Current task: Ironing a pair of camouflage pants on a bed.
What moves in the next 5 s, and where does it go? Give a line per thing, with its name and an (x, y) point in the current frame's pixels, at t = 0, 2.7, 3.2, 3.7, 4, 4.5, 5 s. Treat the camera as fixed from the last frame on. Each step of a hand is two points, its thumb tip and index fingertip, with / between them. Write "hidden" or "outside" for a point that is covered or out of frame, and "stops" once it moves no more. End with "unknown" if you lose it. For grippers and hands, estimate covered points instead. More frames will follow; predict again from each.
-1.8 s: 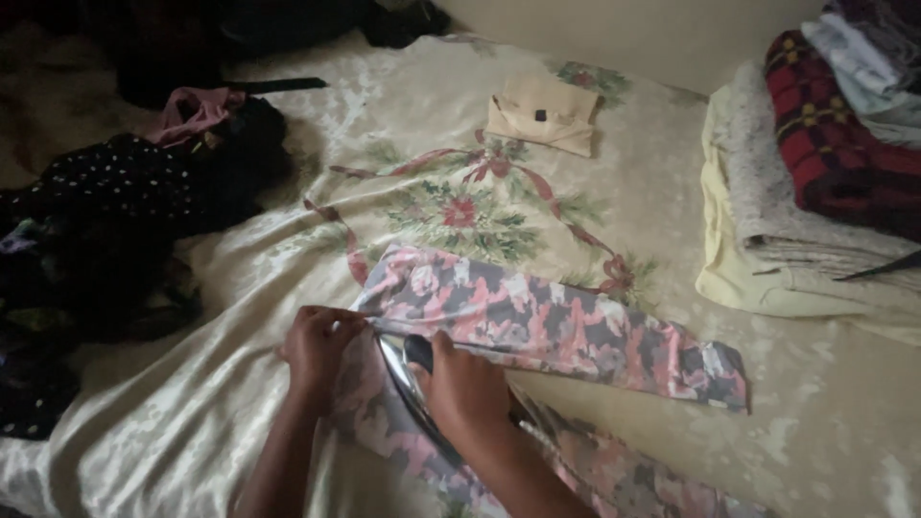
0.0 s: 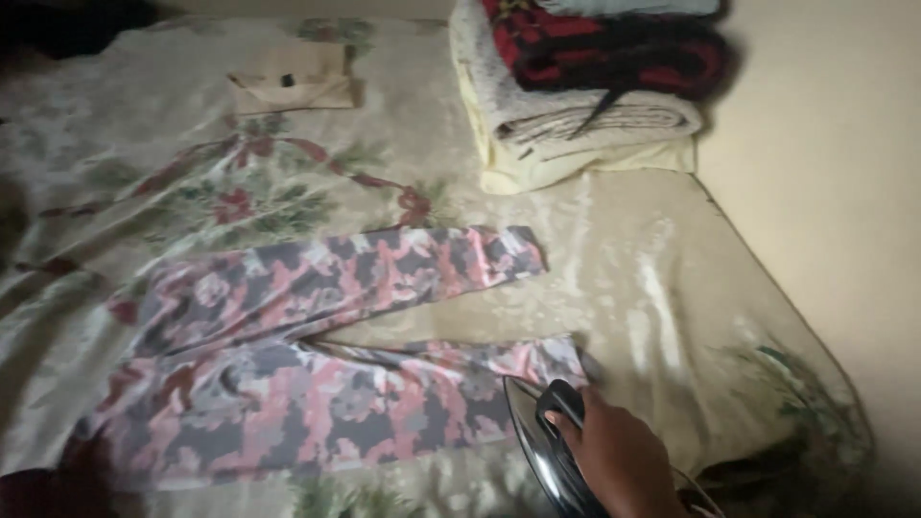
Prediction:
pink and grey camouflage pants: (324, 367) (523, 399) (288, 342) (293, 356) (298, 363) (311, 362) (321, 363)
black and silver clothes iron: (558, 446) (665, 315) stops
right hand: (555, 415)/(588, 401) (742, 258)/(744, 254) (483, 216)/(492, 202) (436, 344)/(445, 325) (508, 317)/(508, 321) (535, 314)/(534, 315) (575, 303)/(568, 303)

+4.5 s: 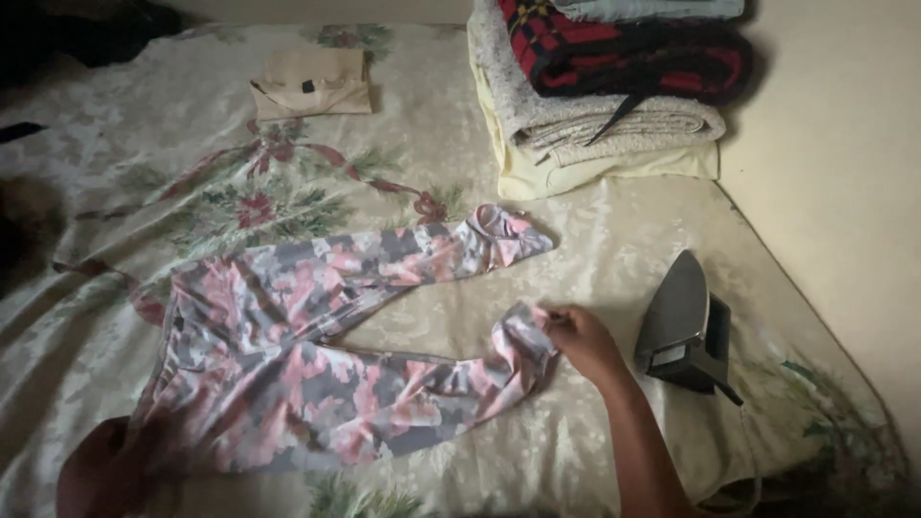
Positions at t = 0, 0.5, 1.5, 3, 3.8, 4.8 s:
pink and grey camouflage pants: (324, 363) (333, 363) (332, 349) (330, 351) (334, 346) (344, 340)
left hand: (159, 420)/(147, 444) (156, 426)/(149, 440) (152, 429)/(149, 440) (138, 451)/(112, 440) (184, 295)/(186, 338) (189, 282)/(187, 306)
right hand: (548, 321)/(547, 321) (589, 311)/(582, 310) (563, 328)/(565, 329) (544, 353)/(543, 322) (518, 226)/(528, 221) (507, 223)/(511, 206)

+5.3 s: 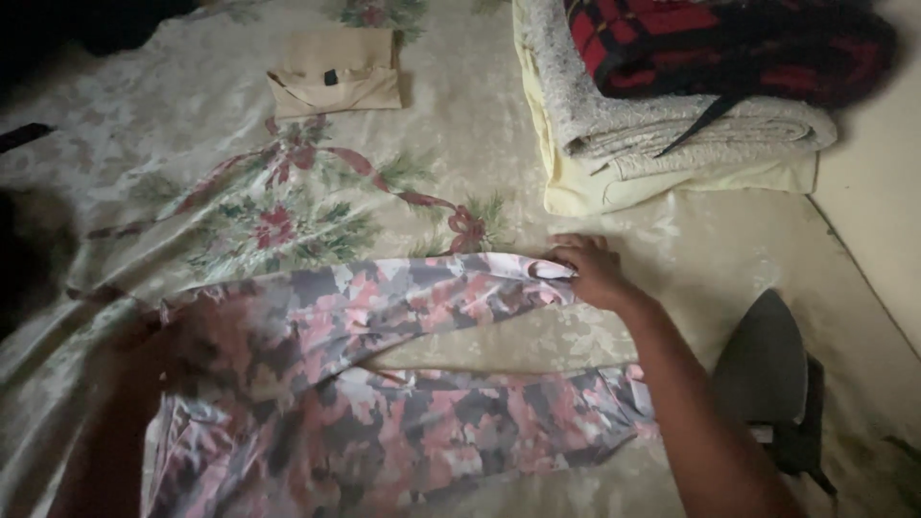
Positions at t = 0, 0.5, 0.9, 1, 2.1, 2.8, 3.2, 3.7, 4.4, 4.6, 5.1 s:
pink and grey camouflage pants: (367, 391) (375, 433) (384, 457) (384, 459) (383, 458) (389, 479) (390, 483) (388, 479) (414, 464) (412, 461) (423, 461)
left hand: (178, 323)/(173, 333) (67, 464)/(41, 440) unknown
right hand: (563, 277)/(550, 256) (644, 349)/(643, 336) (652, 473)/(637, 430) (661, 456)/(636, 423) (620, 382)/(653, 391) (672, 405)/(659, 403) (664, 425)/(677, 405) (667, 452)/(661, 413) (652, 393)/(661, 384) (679, 395)/(675, 390) (663, 415)/(679, 421)

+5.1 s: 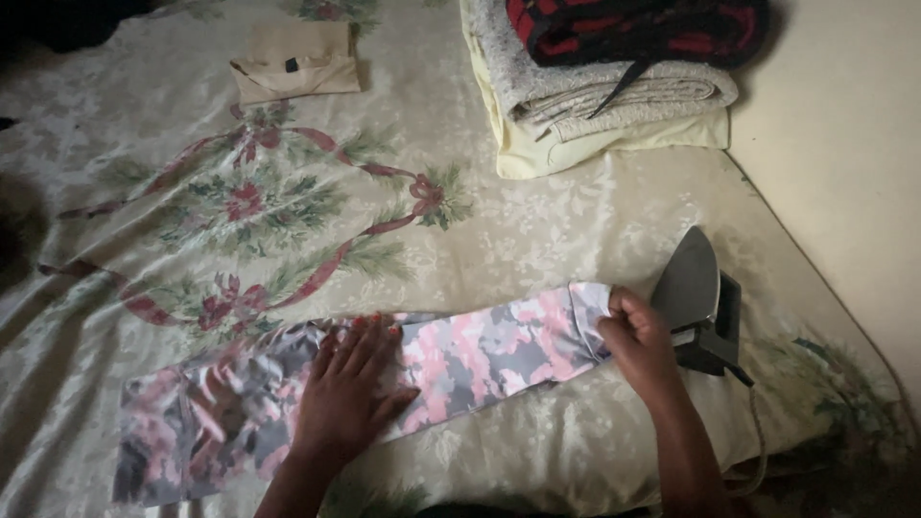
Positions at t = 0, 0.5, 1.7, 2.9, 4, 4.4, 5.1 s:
pink and grey camouflage pants: (396, 378) (349, 396) (336, 399) (342, 387) stops
black and silver clothes iron: (696, 305) (696, 305) (696, 305) (696, 305) (644, 306) (601, 330) (377, 385)
left hand: (414, 391)/(389, 324) (226, 401)/(199, 363) (129, 377)/(150, 382) (259, 395)/(215, 359) unknown
right hand: (599, 321)/(612, 324) (531, 337)/(546, 304) (288, 348)/(313, 337) (537, 350)/(541, 320) (692, 302)/(679, 307) (610, 300)/(603, 306) (335, 407)/(344, 364)

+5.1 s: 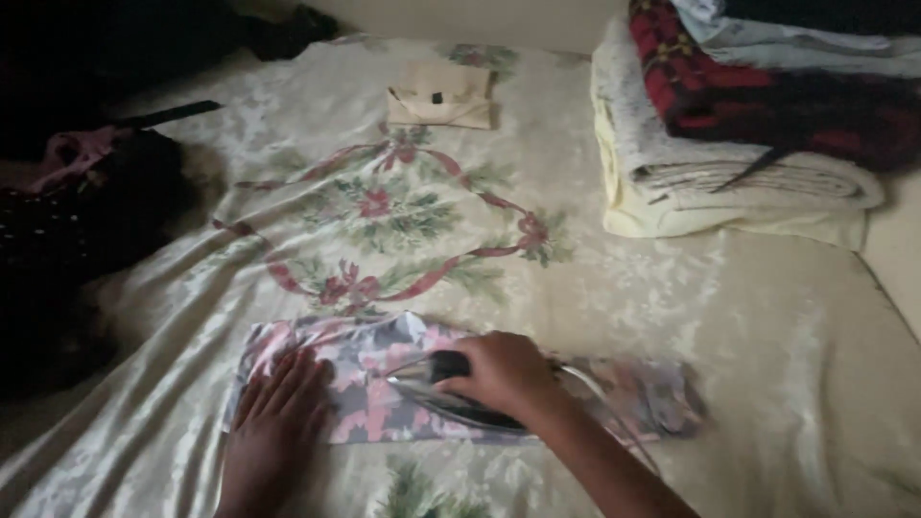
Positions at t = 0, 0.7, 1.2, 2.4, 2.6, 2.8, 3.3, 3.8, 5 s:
pink and grey camouflage pants: (446, 386) (441, 390) (452, 390) (444, 399) (448, 396) (448, 402) (439, 405) (438, 403) (445, 393)
black and silver clothes iron: (468, 388) (463, 378) (418, 375) (398, 397) (404, 379) (388, 389) (374, 384) (359, 388) (433, 418)
left hand: (324, 410)/(320, 364) (275, 336)/(270, 338) (273, 327)/(263, 349) (247, 358)/(242, 382) (250, 358)/(243, 381) (255, 352)/(253, 374) (249, 338)/(258, 347) (245, 341)/(255, 344) (248, 337)/(253, 355)
right hand: (435, 395)/(446, 360) (434, 376)/(459, 344) (376, 378)/(405, 351) (368, 399)/(389, 360) (360, 374)/(392, 346) (350, 389)/(375, 352) (334, 381)/(362, 345) (318, 391)/(343, 346) (399, 392)/(420, 382)

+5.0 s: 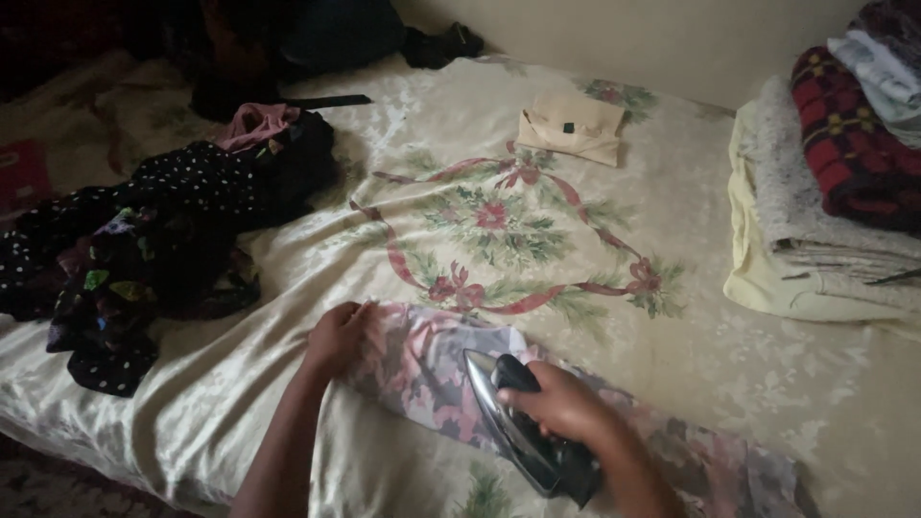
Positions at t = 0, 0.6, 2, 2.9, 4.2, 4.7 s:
black and silver clothes iron: (527, 424) (416, 387) (409, 420) (500, 414) (477, 364) (500, 383)
left hand: (369, 308)/(366, 324) (362, 360)/(355, 353) (351, 307)/(349, 312) (347, 345)/(338, 350) (363, 305)/(365, 311) (388, 313)/(373, 309)
right hand: (507, 390)/(524, 386) (416, 338)/(410, 344) (406, 366)/(405, 380) (480, 406)/(495, 366) (456, 343)/(485, 324) (481, 361)/(509, 347)

